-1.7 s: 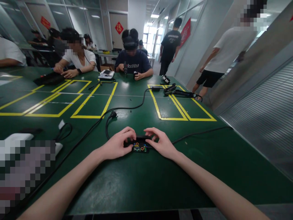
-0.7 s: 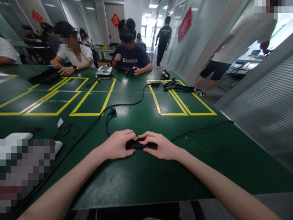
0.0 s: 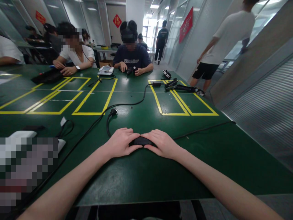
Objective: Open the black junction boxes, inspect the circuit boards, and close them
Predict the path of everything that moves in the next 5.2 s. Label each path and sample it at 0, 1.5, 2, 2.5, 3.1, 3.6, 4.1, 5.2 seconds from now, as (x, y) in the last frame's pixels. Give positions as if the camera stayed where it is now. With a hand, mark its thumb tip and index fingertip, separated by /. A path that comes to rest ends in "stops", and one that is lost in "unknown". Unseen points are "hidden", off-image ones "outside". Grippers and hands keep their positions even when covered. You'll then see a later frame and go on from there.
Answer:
black junction box base: (141, 143) (161, 125) (184, 120) (199, 117) (198, 116) (197, 116) (197, 116) (196, 118)
black junction box lid: (141, 140) (161, 122) (186, 115) (202, 111) (202, 113) hidden hidden (203, 115)
left hand: (142, 146)/(139, 140) (137, 133)/(140, 124) (141, 139)/(146, 134) (144, 144)/(146, 141) (144, 145)/(145, 142) stops
right hand: (144, 147)/(141, 139) (159, 128)/(158, 119) unknown

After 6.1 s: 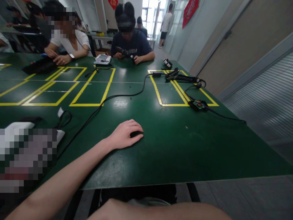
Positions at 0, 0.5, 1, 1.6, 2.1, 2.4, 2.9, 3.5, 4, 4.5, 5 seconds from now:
circuit board with black power cord: (198, 105) (198, 105) (170, 118) (137, 135) (138, 131) (137, 128) (138, 124) (137, 124) (137, 123) (138, 131) (137, 127)
black junction box base: (196, 108) (196, 108) (167, 123) (137, 140) (142, 140) (142, 140) (140, 140) (140, 130) (138, 127) stops
black junction box lid: (204, 103) hidden hidden (134, 128) (138, 123) (137, 119) (137, 117) stops
left hand: (143, 135)/(143, 135) (143, 135)/(144, 135) (143, 135)/(144, 135) (141, 142)/(141, 126) (139, 141)/(141, 125) (140, 139)/(141, 120) (138, 139)/(141, 119) (133, 129)/(139, 119) (128, 125)/(126, 128) (129, 133)/(126, 136) (126, 130)/(125, 132)

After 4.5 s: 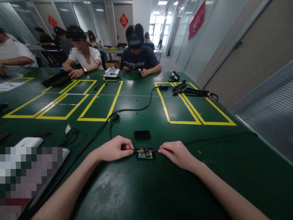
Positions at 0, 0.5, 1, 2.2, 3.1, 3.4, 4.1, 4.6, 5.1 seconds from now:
black junction box lid: (142, 135) (142, 135) (142, 135) (145, 141) (146, 150) (145, 150) (148, 152) (148, 152) (149, 150)
left hand: (135, 154)/(132, 157) (132, 149)/(131, 151) (135, 147)/(132, 151) (137, 143)/(138, 139) (136, 154)/(142, 146) (138, 160)/(142, 147) (145, 156)/(146, 150) (149, 160)/(149, 146) (149, 157)/(144, 150)
right hand: (158, 151)/(159, 155) (161, 149)/(154, 150) (156, 149)/(152, 149) (153, 144)/(149, 140) (156, 156)/(151, 150) (155, 157)/(150, 150) (149, 159)/(147, 149) (152, 158)/(148, 149) (152, 158)/(147, 145)

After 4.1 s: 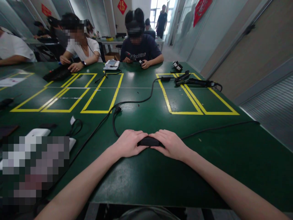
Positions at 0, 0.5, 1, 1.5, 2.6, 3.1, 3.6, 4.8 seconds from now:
black junction box base: (149, 144) (150, 144) (151, 142) (151, 142) (202, 104) (226, 111) hidden (214, 116)
black junction box lid: (149, 141) (150, 141) (151, 138) (151, 139) (203, 101) (227, 108) hidden (216, 111)
left hand: (147, 145)/(147, 139) (151, 148)/(150, 136) (151, 146)/(146, 139) (151, 143)/(149, 139) (140, 128)/(145, 123) (145, 138)/(149, 134) (146, 139)/(150, 132) (145, 139)/(149, 136)
right hand: (150, 147)/(149, 138) (153, 146)/(149, 138) (154, 146)/(149, 135) (155, 142)/(150, 138) (199, 109)/(201, 102) (218, 111)/(224, 111) unknown

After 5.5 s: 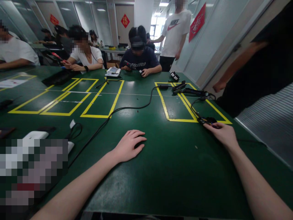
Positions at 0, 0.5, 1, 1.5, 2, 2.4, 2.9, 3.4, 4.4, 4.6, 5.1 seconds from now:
circuit board with black power cord: (209, 122) (215, 119) (197, 122) (144, 151) (147, 147) (147, 148) (147, 149) (147, 146) (148, 143) stops
black junction box base: (207, 123) (206, 123) (192, 125) (148, 153) stops
black junction box lid: (212, 119) (192, 126) (170, 135) (143, 145) (148, 139) (148, 139) (148, 139) (147, 135) (145, 132) stops
left hand: (143, 145)/(147, 142) (143, 145)/(148, 142) (143, 145)/(148, 142) (147, 158)/(147, 145) (146, 153)/(148, 145) (145, 154)/(146, 147) (146, 160)/(149, 145) (145, 151)/(148, 140) (140, 141)/(141, 139) (140, 141)/(142, 139) (140, 140)/(143, 136)
right hand: (203, 124)/(210, 128) (211, 123)/(221, 122) (189, 126)/(193, 125) (147, 157)/(143, 149) (152, 149)/(149, 147) (151, 150)/(150, 147) (150, 154)/(149, 149) (150, 154)/(146, 143) (158, 145)/(150, 134) (155, 145)/(147, 137) (155, 143)/(150, 136)

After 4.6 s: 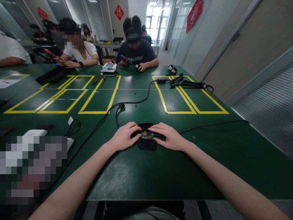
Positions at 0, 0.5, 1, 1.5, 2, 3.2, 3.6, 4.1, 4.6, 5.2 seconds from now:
circuit board with black power cord: (147, 136) (147, 134) (146, 133) (147, 141) (147, 142) (147, 137) stops
black junction box base: (147, 145) (147, 145) (147, 145) (147, 145) (147, 145) (147, 139) stops
left hand: (140, 135)/(142, 132) (139, 134)/(142, 130) (135, 127)/(129, 136) (136, 129)/(126, 138) (136, 130)/(129, 141) (139, 129)/(135, 137) (141, 129)/(137, 137) (141, 128)/(137, 136) (139, 128)/(138, 123) (141, 129)/(143, 128)
right hand: (155, 137)/(147, 130) (155, 136)/(149, 130) (159, 129)/(167, 137) (157, 136)/(171, 141) (156, 139)/(171, 142) (156, 132)/(158, 138) (155, 132)/(159, 139) (156, 133)/(160, 140) (155, 132)/(157, 133) (153, 131)/(151, 132)

